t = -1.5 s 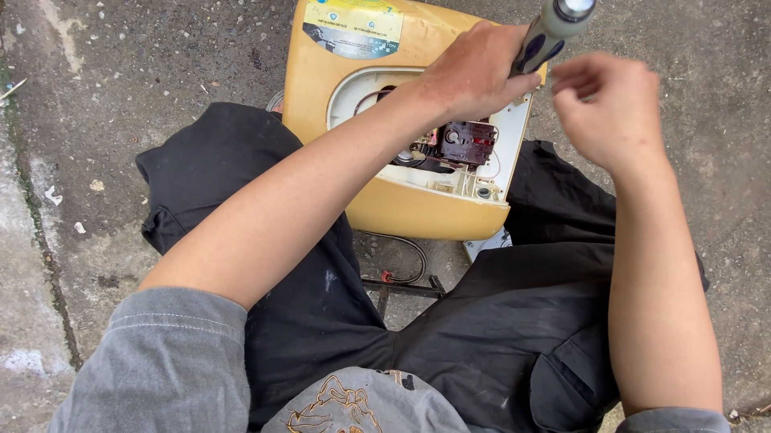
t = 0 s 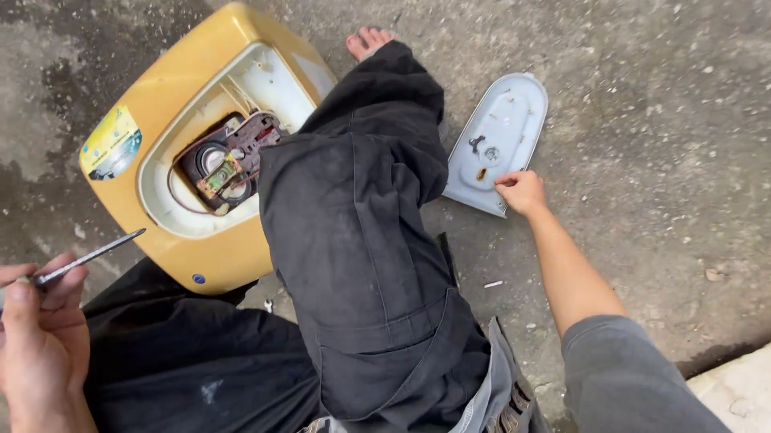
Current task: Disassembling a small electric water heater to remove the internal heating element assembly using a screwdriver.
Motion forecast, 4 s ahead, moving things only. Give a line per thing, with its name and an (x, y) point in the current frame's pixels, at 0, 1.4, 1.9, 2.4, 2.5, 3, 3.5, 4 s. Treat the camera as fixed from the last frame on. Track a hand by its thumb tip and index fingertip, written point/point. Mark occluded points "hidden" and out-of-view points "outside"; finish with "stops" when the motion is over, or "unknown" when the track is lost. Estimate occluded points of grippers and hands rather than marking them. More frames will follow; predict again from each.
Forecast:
grey and blue screwdriver: (54, 274) hidden hidden (55, 255) (29, 265) outside outside outside
dark brown thermostat with wire: (253, 138) (253, 138) (253, 138) (253, 138) (253, 138) (253, 138) (253, 138) (276, 136)
right hand: (500, 189)/(498, 183) (517, 164)/(517, 160) (520, 163)/(519, 155) (541, 169)/(555, 156) (547, 179)/(558, 169) (456, 277)/(485, 212) (274, 123)/(225, 46) (307, 148)/(293, 110)

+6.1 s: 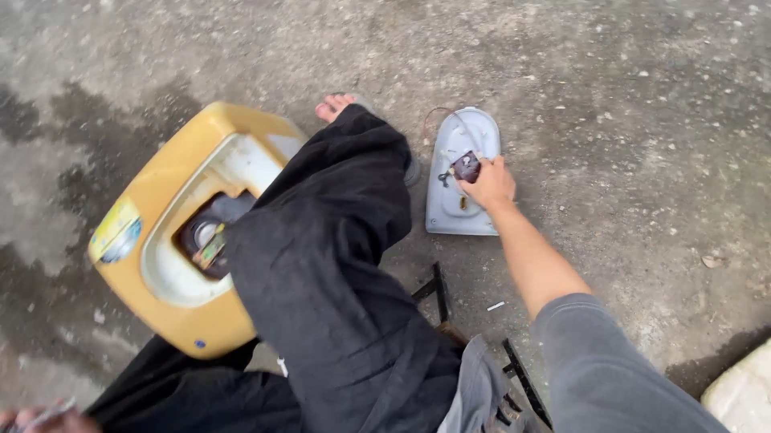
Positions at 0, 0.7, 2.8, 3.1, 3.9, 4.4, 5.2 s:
grey and blue screwdriver: hidden (17, 380) (295, 322) (325, 379) hidden hidden (100, 302)
small silver wrench: hidden hidden outside outside (320, 332) (208, 423) hidden
right hand: (462, 183)/(482, 167) (432, 21)/outside (307, 240)/(320, 246) (305, 353)/(316, 375) unknown

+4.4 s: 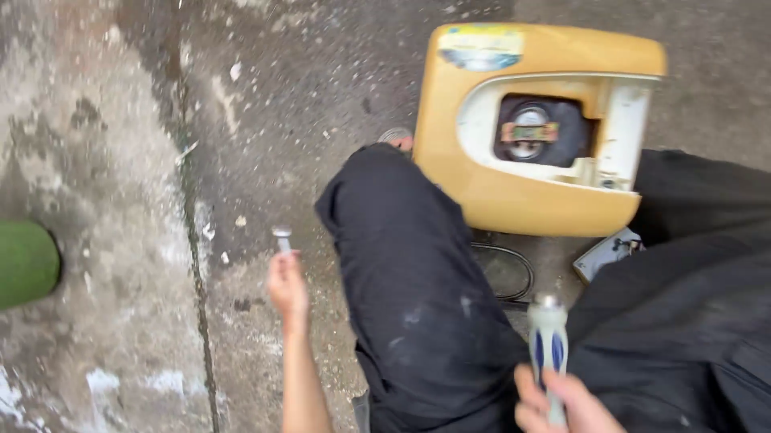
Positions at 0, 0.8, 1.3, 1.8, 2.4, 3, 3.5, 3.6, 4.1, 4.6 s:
grey and blue screwdriver: hidden outside outside outside (623, 115) (601, 137) (592, 126) (599, 123) outside (655, 298)
small silver wrench: (284, 244) hidden hidden hidden hidden hidden hidden hidden hidden (526, 140)
left hand: (294, 256)/(300, 253) (557, 101)/(538, 112) (553, 106)/(535, 117) (552, 116)/(543, 116) (560, 125)/(621, 72) (542, 95)/(541, 105) (544, 100)/(537, 109) (546, 112)/(539, 117) (523, 127)/(535, 104) (540, 147)/(557, 118)

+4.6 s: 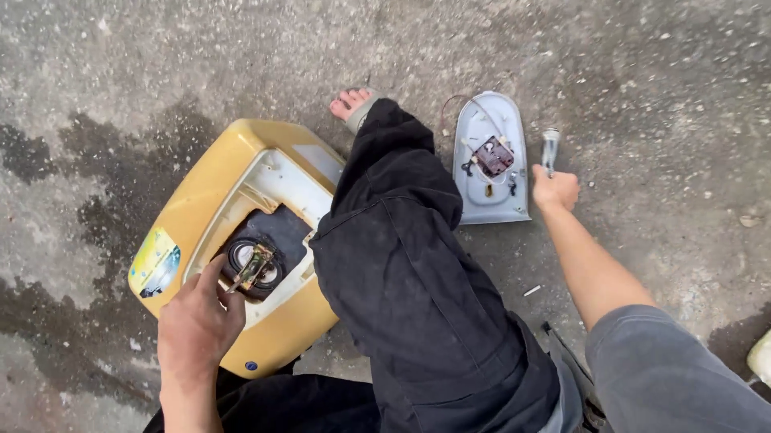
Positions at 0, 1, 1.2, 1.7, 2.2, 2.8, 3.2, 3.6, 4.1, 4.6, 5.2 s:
small silver wrench: (245, 272) (203, 251) (218, 247) (222, 248) (212, 259) hidden hidden hidden hidden hidden (199, 268)
thin metal rod tool: hidden (314, 215) (222, 291) (209, 277) (182, 250) (135, 273) hidden hidden hidden hidden hidden
left hand: (229, 297)/(222, 263) (219, 254)/(217, 250) (224, 250)/(232, 250) (230, 256)/(235, 263) (237, 265)/(245, 261) (195, 285)/(173, 272) (207, 258)/(206, 265) (207, 262)/(206, 271) (207, 268)/(207, 276) (212, 263)/(209, 270) (208, 265)/(203, 266)
right hand: (536, 171)/(546, 184) (363, 246)/(361, 249) (247, 300)/(271, 303) (235, 293)/(243, 298) (199, 281)/(212, 247) (194, 287)/(218, 286) (188, 295)/(209, 305) (191, 293)/(207, 304) (187, 301)/(206, 311) (184, 298)/(210, 305) (185, 298)/(227, 290)

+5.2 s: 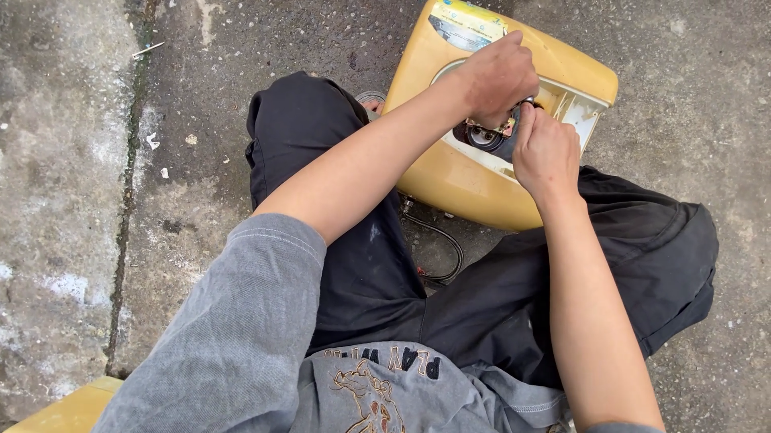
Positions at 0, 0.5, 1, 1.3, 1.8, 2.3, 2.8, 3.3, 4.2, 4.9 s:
thin metal rod tool: hidden (523, 102) (531, 107) (530, 108) (532, 115) (533, 122) (534, 129) (554, 116) (534, 137) (528, 137)
left hand: (498, 98)/(503, 96) (513, 73)/(503, 77) (523, 84)/(514, 88) (520, 88)/(514, 88) (510, 96)/(502, 103) (500, 113)/(494, 110) (515, 119)/(511, 104) (537, 98)/(529, 92) (523, 103)/(513, 96) (523, 101)/(518, 95)
right hand: (527, 109)/(527, 139) (517, 117)/(522, 138) (520, 125)/(527, 139) (526, 126)/(526, 134) (526, 123)/(533, 129) (515, 128)/(526, 136) (516, 143)/(522, 146) (539, 126)/(548, 129) (525, 149)/(510, 141) (513, 150)/(505, 142)

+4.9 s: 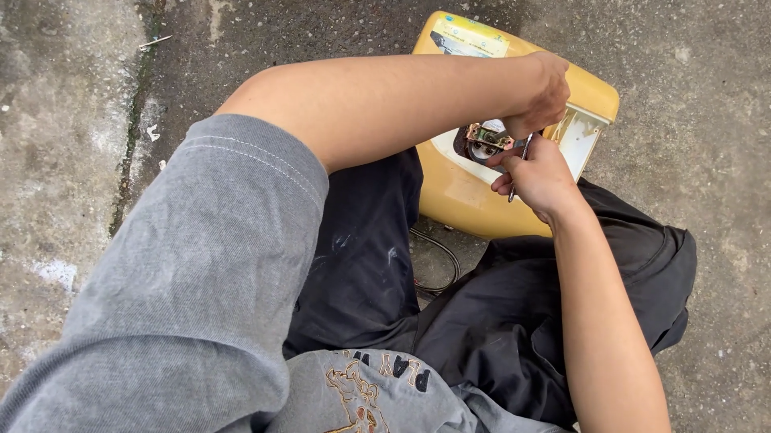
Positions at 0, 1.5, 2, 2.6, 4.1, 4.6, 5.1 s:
small silver wrench: hidden hidden hidden (504, 147) hidden (515, 137) (509, 132)
thin metal rod tool: (524, 153) (510, 131) (511, 137) (512, 145) (532, 139) hidden hidden
left hand: (521, 118)/(516, 113) (504, 119)/(509, 105) (508, 130)/(502, 120) (523, 135)/(515, 112) (502, 125)/(499, 126) (526, 116)/(516, 113) (515, 116)/(511, 114)
right hand: (510, 163)/(502, 156) (512, 157)/(513, 161) (532, 158)/(532, 163) (471, 163)/(488, 151) (564, 171)/(551, 171) (499, 164)/(499, 159) (478, 154)/(484, 148)

